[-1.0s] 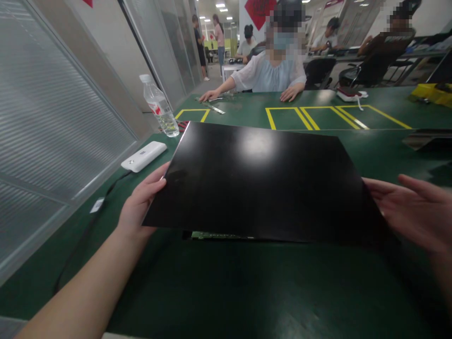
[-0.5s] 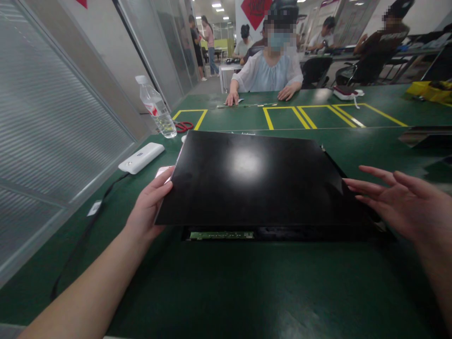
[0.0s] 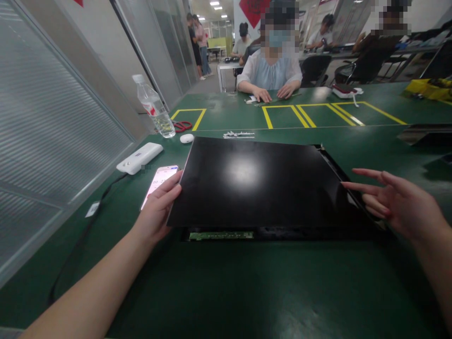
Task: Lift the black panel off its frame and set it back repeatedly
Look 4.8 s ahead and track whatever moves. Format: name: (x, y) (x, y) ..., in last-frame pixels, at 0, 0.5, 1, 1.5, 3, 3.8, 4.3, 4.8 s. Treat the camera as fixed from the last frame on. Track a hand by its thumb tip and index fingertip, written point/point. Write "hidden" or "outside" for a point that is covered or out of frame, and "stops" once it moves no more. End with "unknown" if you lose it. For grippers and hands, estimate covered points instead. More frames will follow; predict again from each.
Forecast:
black flat display panel: (261, 182) (267, 185) (268, 184) stops
left hand: (186, 187)/(187, 172) (194, 189)/(194, 175) (196, 189)/(195, 175) (196, 197)/(197, 177) (199, 194)/(201, 178) (202, 196)/(203, 180) (203, 199)/(200, 184) (203, 196)/(204, 180)
right hand: (373, 173)/(355, 173) (377, 173)/(361, 175) (369, 174)/(357, 178) (367, 177)/(358, 178) (376, 177)/(359, 177) (367, 177)/(350, 185) (362, 180)/(352, 185) (360, 182)/(352, 186)

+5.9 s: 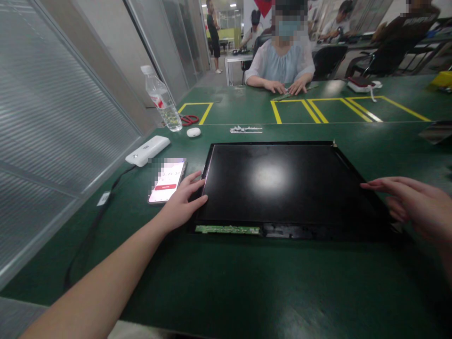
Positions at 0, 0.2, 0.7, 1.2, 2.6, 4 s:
left hand: (209, 196)/(211, 182) (209, 196)/(212, 182) (209, 197)/(211, 183) (208, 197)/(209, 182) (217, 212)/(218, 190) (217, 211)/(218, 191)
right hand: (372, 182)/(367, 187) (374, 182)/(371, 186) (371, 182)/(366, 186) (370, 182)/(365, 186) (412, 165)/(408, 203) (390, 187)/(381, 192)

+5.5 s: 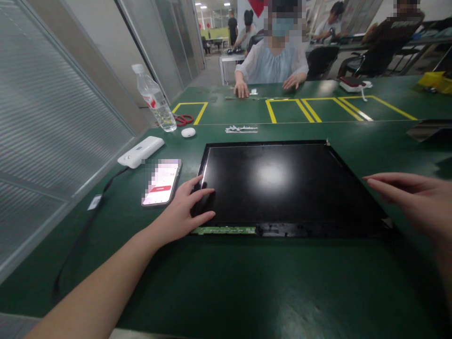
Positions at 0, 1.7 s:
right hand: (366, 184)/(371, 180) (373, 173)/(376, 162)

